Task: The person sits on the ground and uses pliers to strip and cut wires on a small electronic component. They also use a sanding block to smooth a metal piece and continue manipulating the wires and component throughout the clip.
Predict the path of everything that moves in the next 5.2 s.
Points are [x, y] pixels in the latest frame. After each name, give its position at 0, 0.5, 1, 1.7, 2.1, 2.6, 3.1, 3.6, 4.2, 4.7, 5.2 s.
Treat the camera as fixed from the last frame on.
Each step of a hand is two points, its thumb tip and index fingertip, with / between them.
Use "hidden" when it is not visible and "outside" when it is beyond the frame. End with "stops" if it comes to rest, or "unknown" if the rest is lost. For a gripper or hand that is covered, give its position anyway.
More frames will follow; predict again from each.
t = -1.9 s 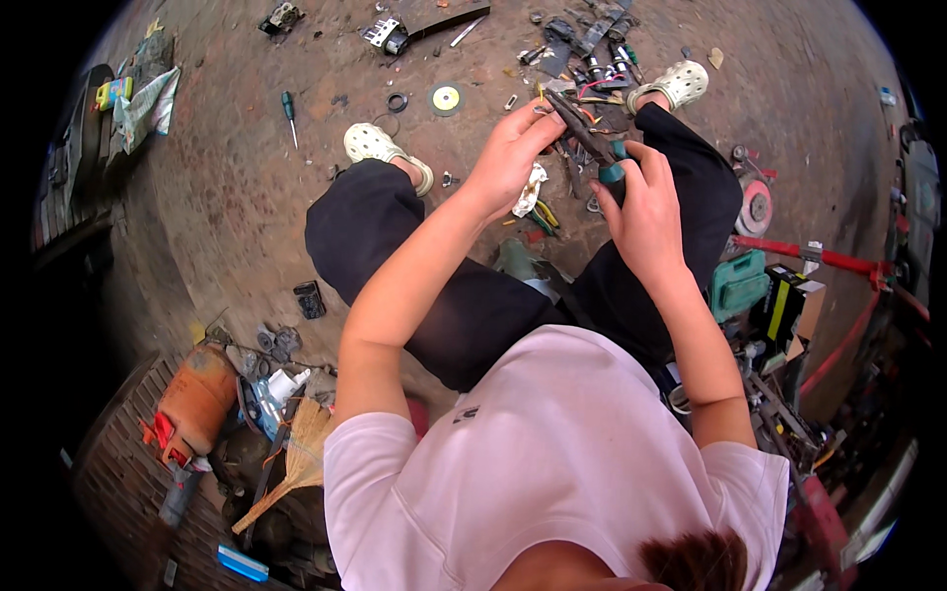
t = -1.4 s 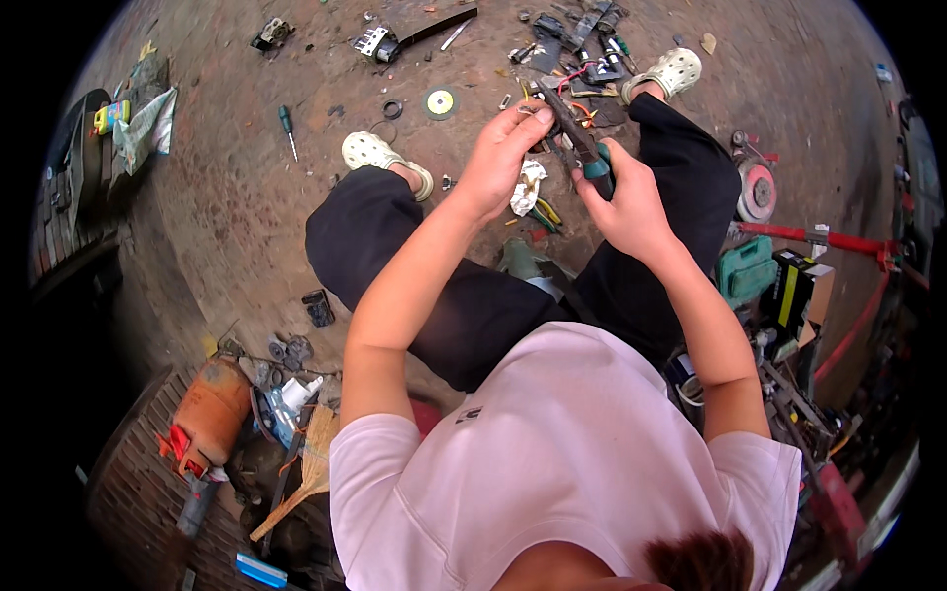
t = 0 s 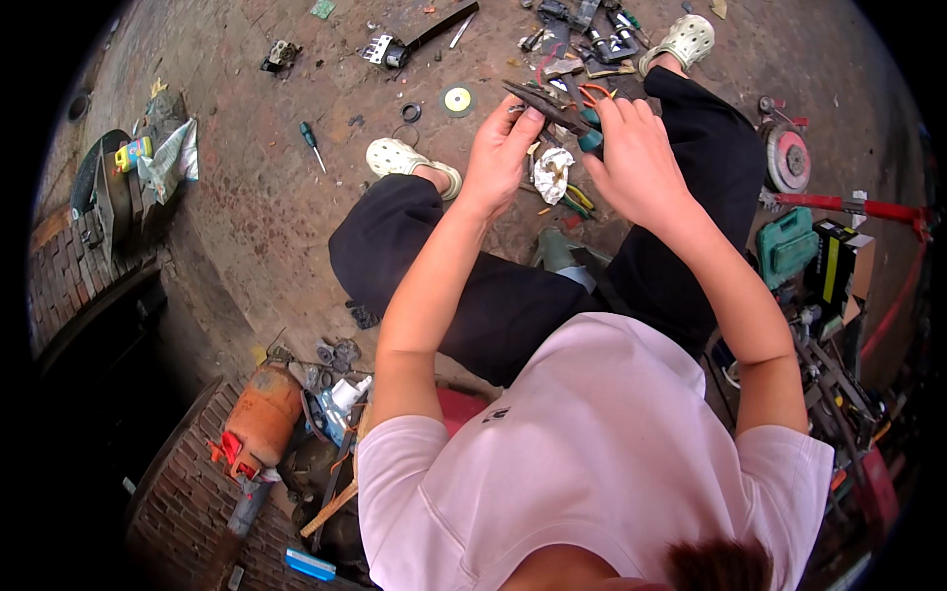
teal-handled needle-nose pliers: [568, 120] [569, 125] [611, 102] [605, 119] [637, 66] [633, 63] [642, 70] [641, 69] [642, 66] [638, 65] [596, 116]
small metal component: [518, 108] [522, 108] [506, 103] [515, 65] [528, 78] [526, 92] [530, 100] [535, 97] [529, 94] [532, 92] [477, 70]
left hand: [535, 109]/[551, 100] [535, 113]/[553, 105] [513, 112]/[502, 104] [498, 69]/[502, 51] [506, 88]/[501, 70] [512, 107]/[503, 97] [522, 116]/[508, 108] [521, 112]/[507, 98] [511, 100]/[510, 92] [517, 102]/[517, 92] [481, 77]/[484, 73]
right hand: [593, 152]/[605, 120] [563, 150]/[581, 143] [641, 117]/[647, 94] [609, 144]/[607, 124] [549, 95]/[550, 87] [537, 96]/[538, 88] [544, 100]/[539, 91] [546, 97]/[544, 89] [538, 100]/[541, 88] [541, 95]/[544, 91] [569, 134]/[577, 132]

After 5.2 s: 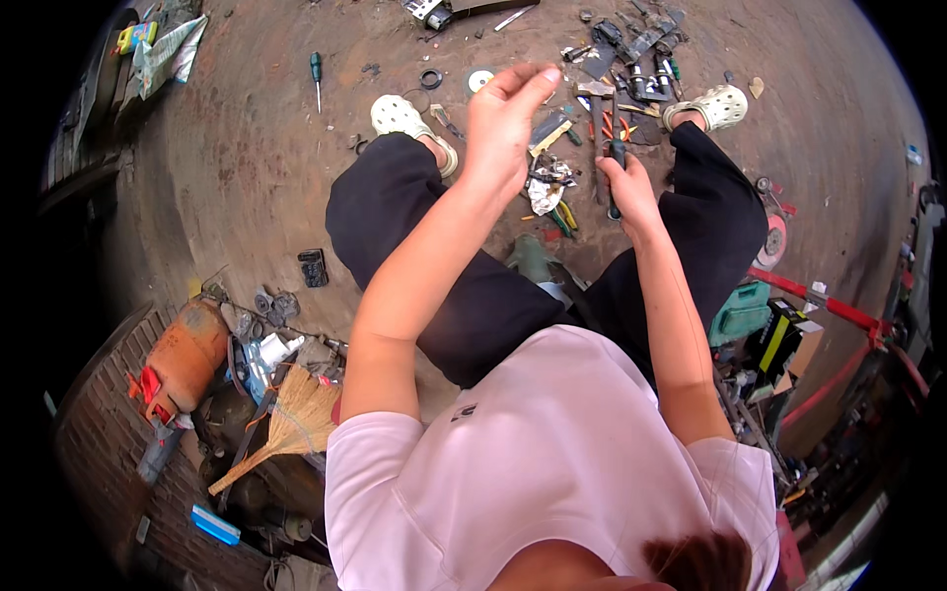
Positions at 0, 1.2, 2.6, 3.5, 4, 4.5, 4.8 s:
teal-handled needle-nose pliers: [617, 148] [478, 133] stops
small metal component: [558, 71] [587, 143] [744, 349] [830, 394] [824, 401] [787, 370] [803, 358]
flat dark sanding block with yellow edge: [549, 131] [547, 138] [744, 305] [763, 326] [773, 350] [763, 349] [772, 346]
left hand: [561, 80]/[561, 77] [537, 141]/[529, 131] [722, 371]/[735, 343] [728, 410]/[750, 386] [729, 417]/[753, 407] [731, 401]/[757, 383] [738, 396]/[763, 380]
right hand: [597, 159]/[601, 159] [593, 144]/[589, 143] [741, 348]/[762, 356] [829, 396]/[828, 390] [825, 403]/[822, 402] [787, 380]/[792, 369] [791, 368]/[789, 365]

